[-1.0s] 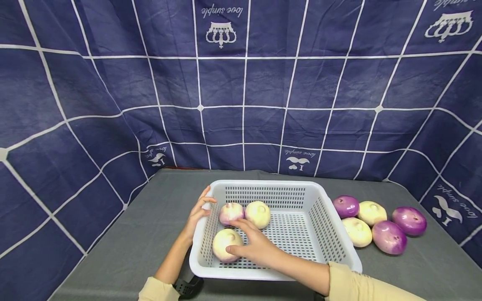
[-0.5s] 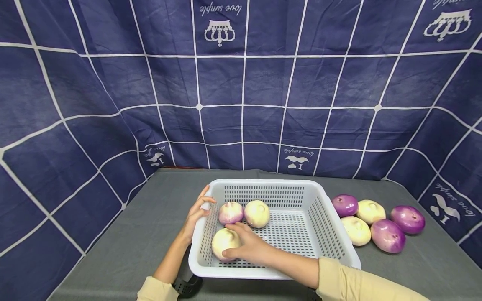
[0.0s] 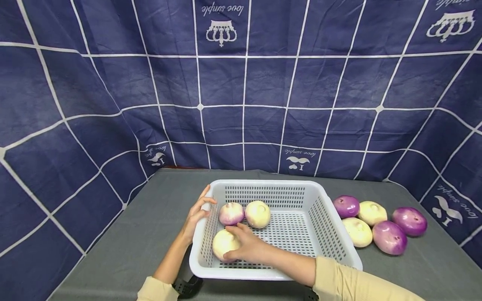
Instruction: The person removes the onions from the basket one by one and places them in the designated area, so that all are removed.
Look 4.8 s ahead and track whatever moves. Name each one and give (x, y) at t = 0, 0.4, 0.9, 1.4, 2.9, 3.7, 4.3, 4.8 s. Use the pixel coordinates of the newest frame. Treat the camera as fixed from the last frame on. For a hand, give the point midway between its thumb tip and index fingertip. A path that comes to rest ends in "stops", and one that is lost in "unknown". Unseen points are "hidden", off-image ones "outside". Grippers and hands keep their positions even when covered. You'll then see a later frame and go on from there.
large pale yellow onion: (227, 246) (226, 251) (225, 251) (224, 242) (295, 228) (337, 223) (383, 231) (418, 231)
right hand: (221, 246) (221, 253) (219, 253) (218, 242) (297, 229) (343, 229) (395, 234) (431, 233)

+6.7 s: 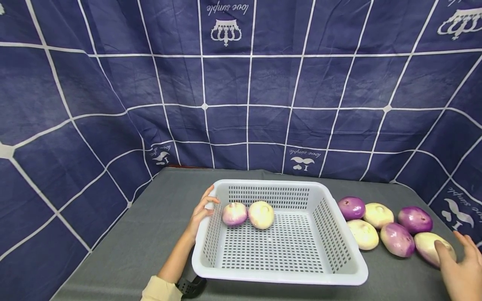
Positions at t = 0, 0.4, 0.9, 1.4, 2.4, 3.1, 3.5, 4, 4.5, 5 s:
right hand: (456, 239) (449, 231) (414, 222) (385, 206) (311, 178) (277, 173) (257, 177) (246, 191) (245, 197) (245, 210)

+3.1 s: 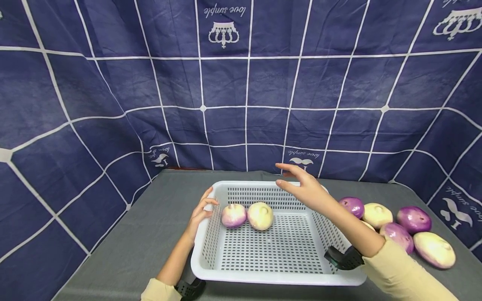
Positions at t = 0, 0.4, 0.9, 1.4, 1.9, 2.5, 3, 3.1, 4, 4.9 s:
pale yellow onion: (260, 217) (260, 217) (260, 217) (260, 217) (260, 216) (262, 220) (265, 226) (264, 226) (276, 213) (306, 212)
right hand: (275, 174) (256, 178) (245, 192) (244, 198) (244, 211) (247, 219) (250, 226) (248, 226) (259, 210) (292, 199)

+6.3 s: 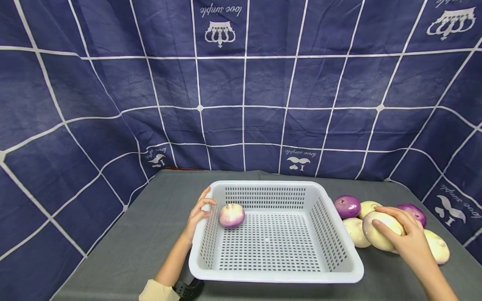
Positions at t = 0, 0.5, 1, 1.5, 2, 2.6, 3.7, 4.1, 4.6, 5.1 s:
pale yellow onion: (383, 231) (377, 254) (371, 258) stops
right hand: (377, 217) (371, 243) (367, 247) (370, 243) (373, 231) (347, 218) (299, 201) (287, 193) (266, 195) (244, 196)

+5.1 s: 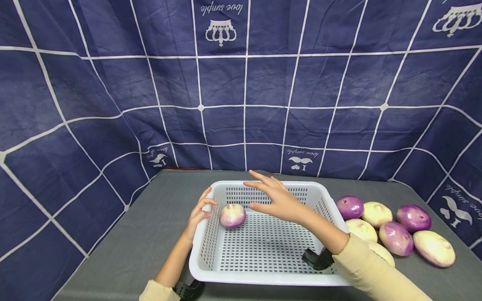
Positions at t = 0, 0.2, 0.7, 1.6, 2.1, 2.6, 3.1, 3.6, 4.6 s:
purple and white onion: (233, 216) (233, 216) (233, 216) (233, 216) (232, 217) (231, 219) (234, 219) (239, 214) (256, 203)
right hand: (244, 196) (238, 198) (228, 203) (221, 215) (221, 218) (222, 220) (224, 220) (228, 216) (247, 202)

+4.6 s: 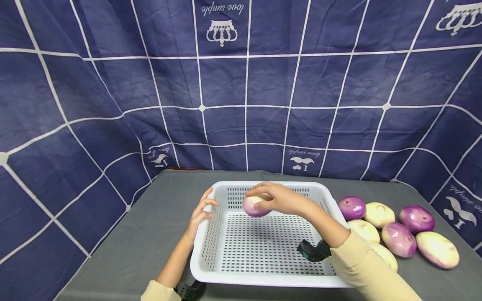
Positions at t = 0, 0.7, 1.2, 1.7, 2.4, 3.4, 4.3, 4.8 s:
purple and white onion: (257, 204) (286, 195) (308, 193) (329, 193) (371, 204) (422, 258) (419, 276) (420, 277)
right hand: (248, 203) (282, 193) (309, 192) (332, 193) (381, 206) (433, 257) (419, 265) (431, 258)

